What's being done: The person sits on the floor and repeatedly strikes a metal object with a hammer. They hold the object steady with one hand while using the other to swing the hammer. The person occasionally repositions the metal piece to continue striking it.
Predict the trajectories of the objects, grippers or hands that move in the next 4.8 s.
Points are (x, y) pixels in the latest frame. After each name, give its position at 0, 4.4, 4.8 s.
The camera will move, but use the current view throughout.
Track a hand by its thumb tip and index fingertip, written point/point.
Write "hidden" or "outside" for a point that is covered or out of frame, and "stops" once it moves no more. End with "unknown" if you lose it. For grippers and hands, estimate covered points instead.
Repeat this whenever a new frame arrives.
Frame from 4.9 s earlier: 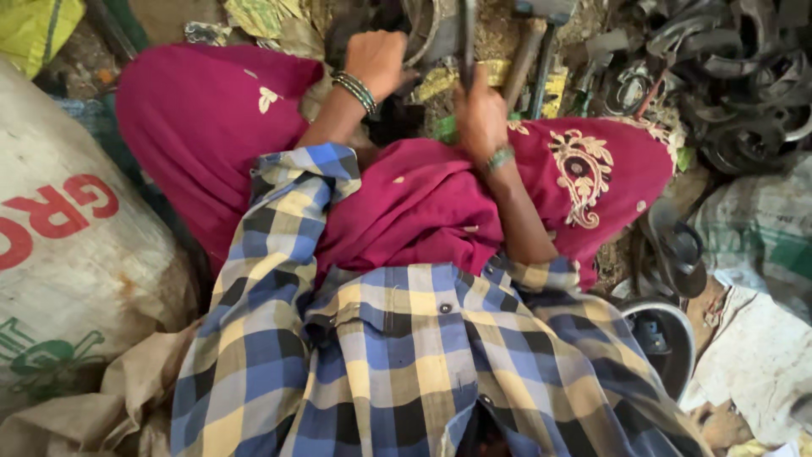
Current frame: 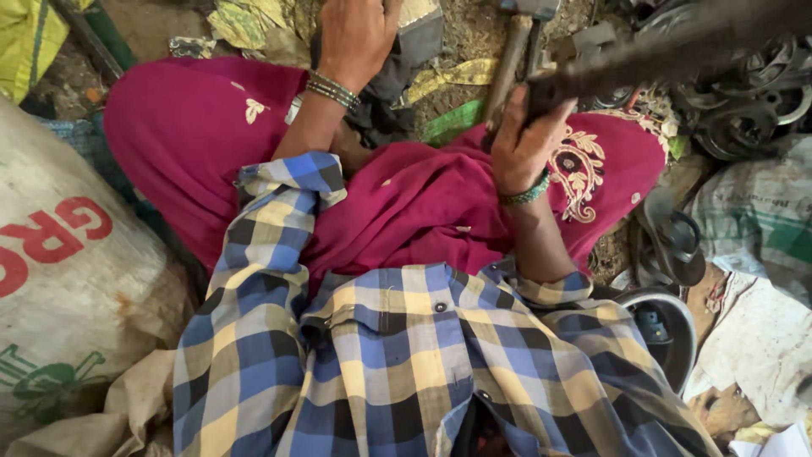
long dark flat metal striking bar: (660, 53) (478, 41) (481, 41)
right hand: (507, 100)/(525, 88) (468, 114)/(487, 96) (462, 111)/(481, 90)

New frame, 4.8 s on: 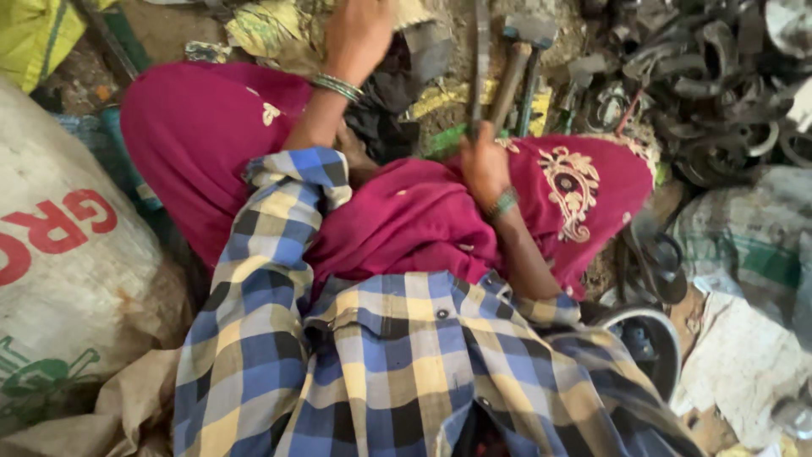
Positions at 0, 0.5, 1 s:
long dark flat metal striking bar: (480, 63) (450, 66) (471, 66)
right hand: (460, 127)/(478, 109) (448, 135)/(463, 120) (463, 125)/(480, 109)

